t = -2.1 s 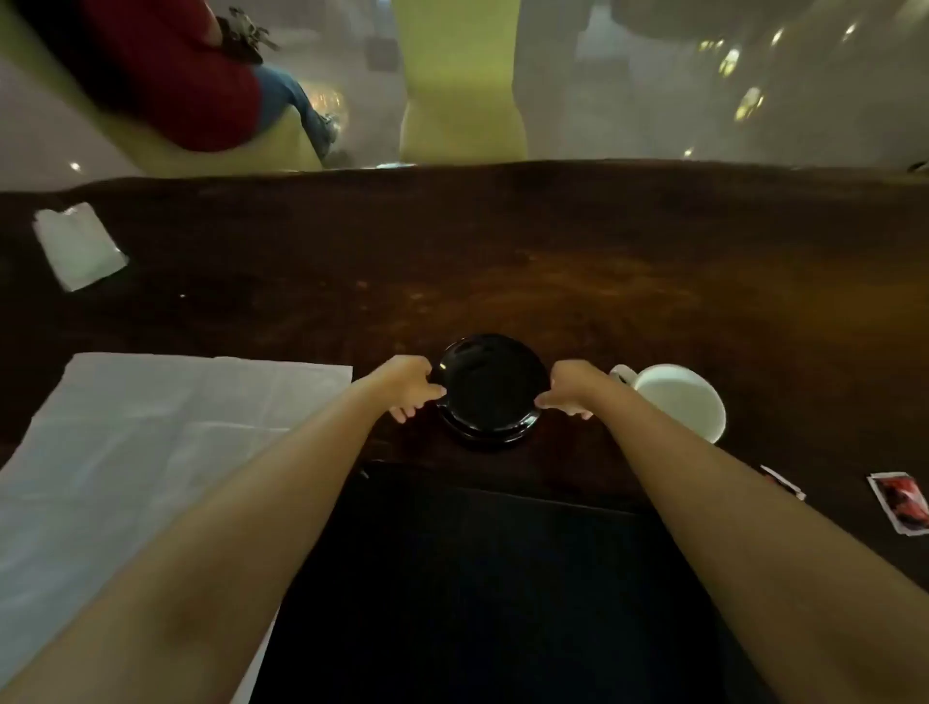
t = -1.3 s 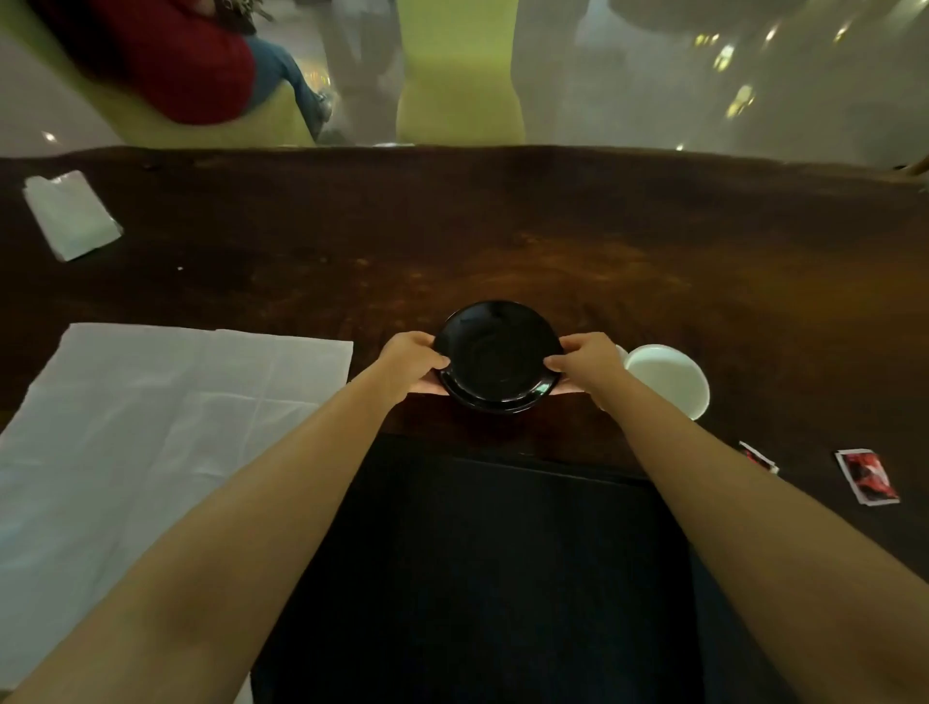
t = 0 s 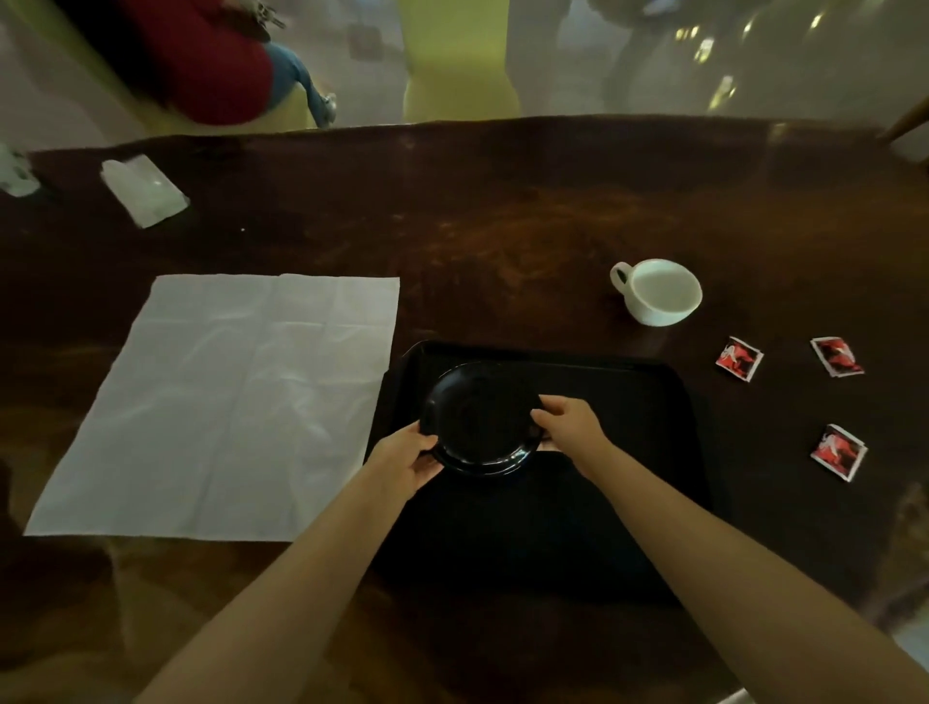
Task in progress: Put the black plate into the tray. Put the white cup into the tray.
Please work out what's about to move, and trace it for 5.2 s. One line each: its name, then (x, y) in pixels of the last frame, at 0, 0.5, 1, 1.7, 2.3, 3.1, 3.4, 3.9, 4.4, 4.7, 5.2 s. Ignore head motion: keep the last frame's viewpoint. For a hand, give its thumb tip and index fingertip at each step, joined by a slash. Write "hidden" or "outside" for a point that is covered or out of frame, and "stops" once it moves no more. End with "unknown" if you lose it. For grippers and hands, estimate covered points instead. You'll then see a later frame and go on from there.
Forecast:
white cup: (662, 292) (662, 292) (662, 292) (662, 292) (659, 296) (610, 266) (547, 282) (482, 376) (482, 392) stops
left hand: (438, 445)/(441, 423) (438, 433)/(429, 412) (459, 366)/(455, 351) (597, 325)/(585, 302) (608, 271)/(616, 268) (550, 258)/(562, 248) (478, 272)/(486, 267) (432, 378)/(433, 367) (426, 389)/(432, 379) (424, 387)/(428, 379) (412, 397)/(409, 376)
right hand: (534, 414)/(520, 400) (535, 405)/(529, 384) (582, 385)/(585, 373) (674, 357)/(695, 323) (650, 331)/(680, 282) (616, 318)/(630, 243) (556, 343)/(563, 260) (492, 430)/(493, 352) (491, 437)/(497, 370) (489, 436)/(494, 368) (497, 438)/(498, 373)

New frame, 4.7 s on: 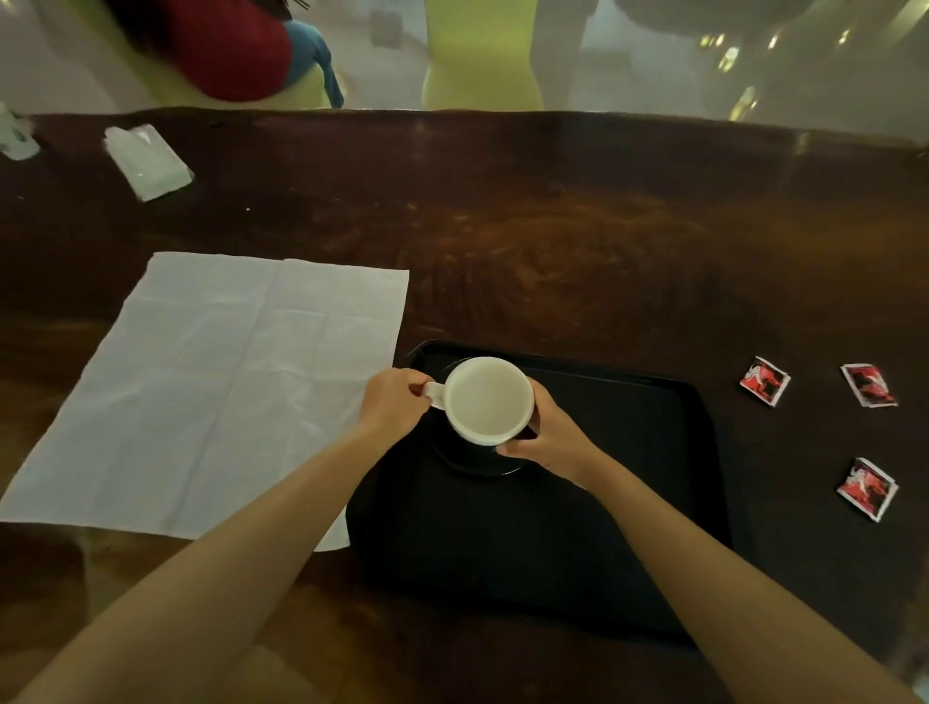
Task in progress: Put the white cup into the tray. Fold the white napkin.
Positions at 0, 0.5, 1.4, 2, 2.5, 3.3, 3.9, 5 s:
white cloth napkin: (229, 386) (229, 386) (229, 386) (229, 386) (317, 371) (278, 395) (257, 401) (266, 404)
left hand: (429, 391)/(432, 382) (414, 401)/(413, 378) (365, 433)/(370, 419) (231, 526)/(247, 483) (200, 515)/(222, 476) outside/(21, 497) outside outside
right hand: (494, 448)/(504, 376) (503, 451)/(508, 380) (490, 428)/(510, 373) (274, 542)/(284, 497) (281, 566)/(269, 547) (143, 544)/(151, 469) (179, 506)/(183, 516) (214, 263)/(218, 257)

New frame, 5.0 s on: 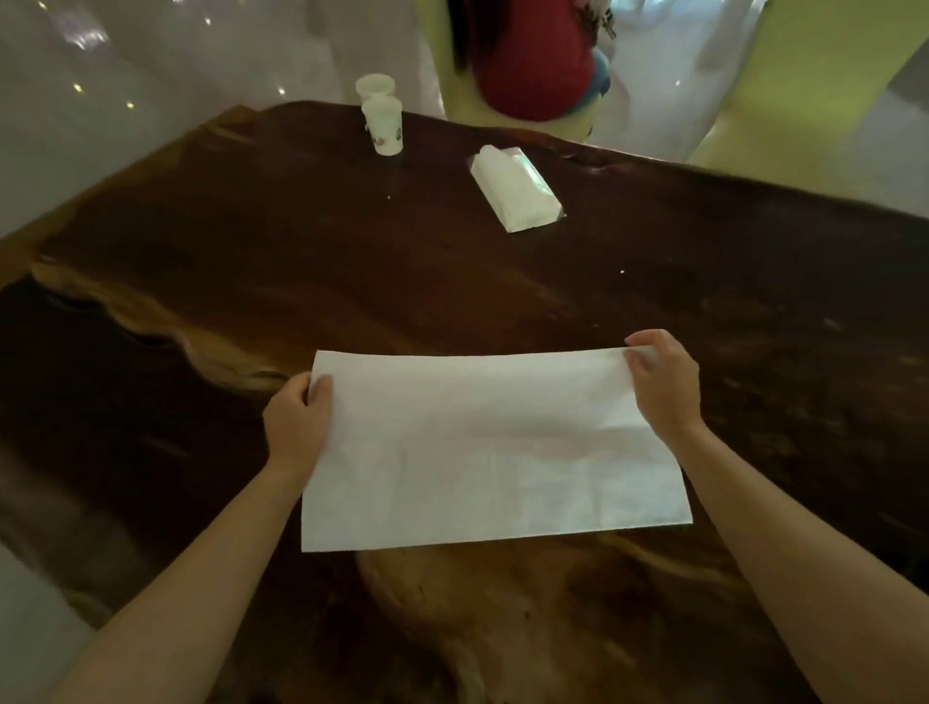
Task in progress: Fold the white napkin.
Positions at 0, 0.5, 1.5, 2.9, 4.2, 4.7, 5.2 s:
white cloth napkin: (491, 447) (495, 452) (589, 485) (600, 483) (596, 430) (592, 438) (589, 439)
left hand: (325, 373)/(332, 389) (439, 405)/(424, 365) (564, 460)/(556, 412) (417, 558)/(464, 524) (466, 344)/(460, 350) (527, 384)/(528, 345) (518, 387)/(488, 345)
right hand: (632, 347)/(631, 338) (454, 406)/(453, 368) (581, 469)/(594, 425) (730, 616)/(728, 584) (791, 433)/(788, 448) (631, 399)/(639, 367) (693, 438)/(710, 402)

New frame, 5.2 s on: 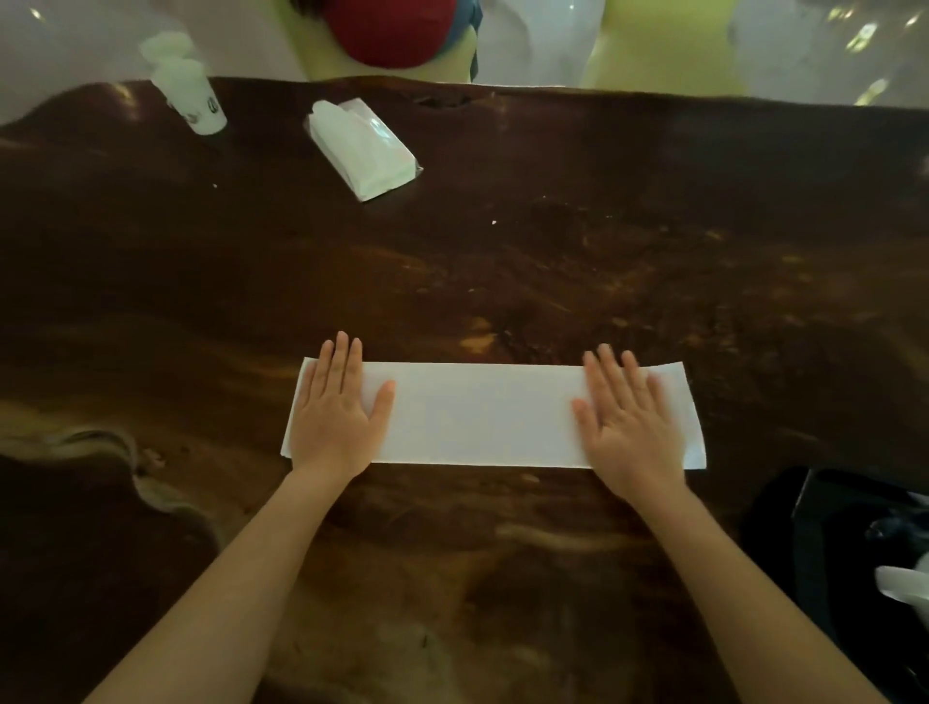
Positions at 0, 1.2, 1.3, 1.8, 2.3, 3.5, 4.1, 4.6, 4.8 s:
white cloth napkin: (491, 415) (494, 415) (493, 415) (487, 415) (455, 417) (435, 415) (460, 420) (464, 438) (475, 465)
left hand: (389, 383)/(352, 340) (379, 408)/(342, 362) (380, 409)/(342, 361) (468, 431)/(454, 374) (496, 446)/(481, 390) (511, 454)/(498, 410) (530, 424)/(513, 395) (526, 488)/(520, 428) (512, 521)/(532, 466)
right hand: (584, 396)/(598, 351) (615, 400)/(628, 353) (615, 397)/(631, 352) (665, 427)/(712, 426) (570, 407)/(580, 389) (523, 407)/(521, 356) (558, 428)/(579, 373) (549, 501)/(555, 445) (531, 571)/(555, 502)

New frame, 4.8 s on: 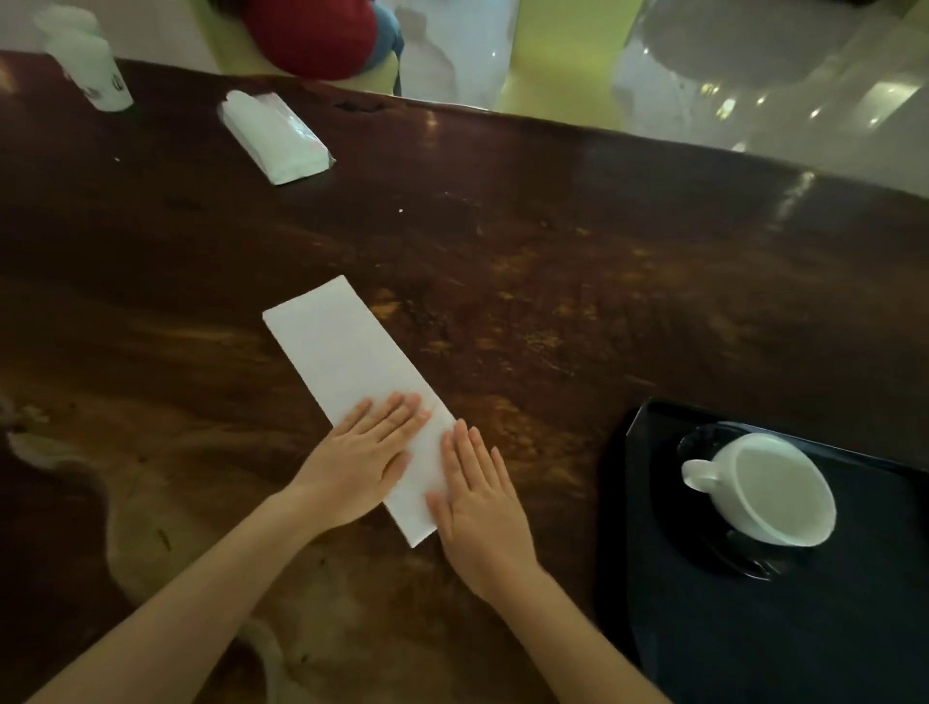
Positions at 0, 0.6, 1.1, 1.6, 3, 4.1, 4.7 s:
white cloth napkin: (374, 404) (391, 429) (395, 427) (394, 422) (396, 466) (391, 456) (401, 414)
left hand: (408, 453)/(425, 405) (400, 504)/(375, 455) (403, 505)/(375, 458) (404, 507)/(378, 460) (381, 475)/(364, 436) (359, 512)/(367, 500) (372, 369)/(357, 350)
right hand: (422, 490)/(444, 432) (471, 347)/(479, 338) (424, 316)/(441, 305) (406, 296)/(419, 283) (397, 417)/(399, 370) (409, 555)/(392, 467) (429, 397)/(433, 400)

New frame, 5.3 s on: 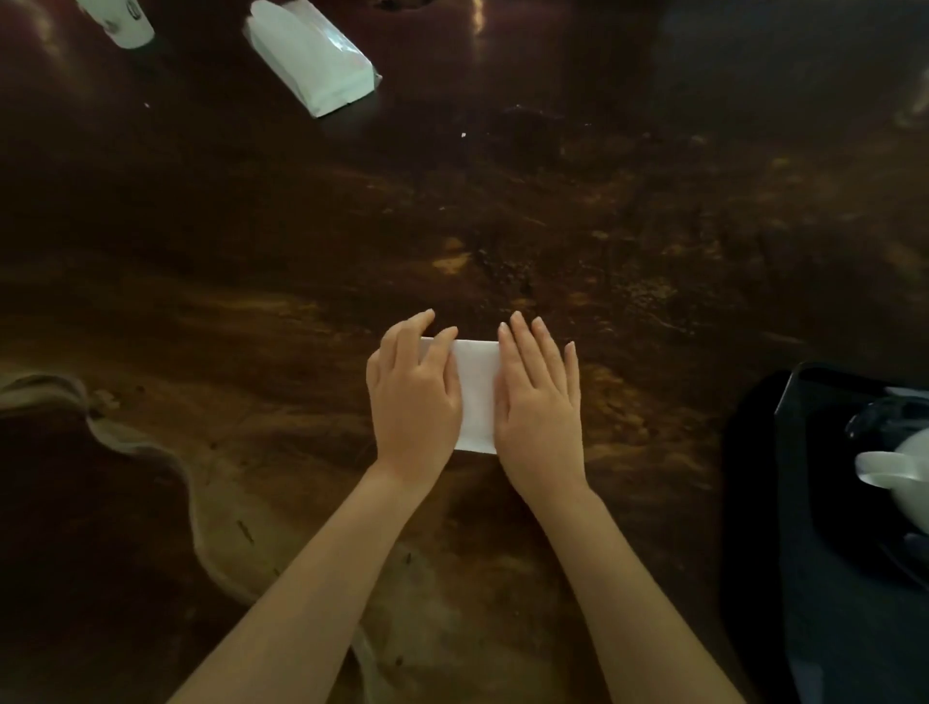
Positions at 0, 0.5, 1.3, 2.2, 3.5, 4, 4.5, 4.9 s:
white cloth napkin: (476, 395) (480, 397) (472, 394) (541, 390) (577, 460) (556, 492) (758, 598) outside
left hand: (447, 355)/(443, 331) (470, 374)/(463, 321) (467, 425)/(450, 429) (509, 343)/(500, 349) (543, 322)/(548, 338) (507, 412)/(556, 423) (730, 640)/(705, 518) outside
right hand: (498, 375)/(510, 327) (484, 383)/(502, 326) (478, 353)/(491, 345) (602, 299)/(595, 364) (639, 299)/(602, 349) (661, 363)/(606, 413) (836, 656)/(773, 587) outside

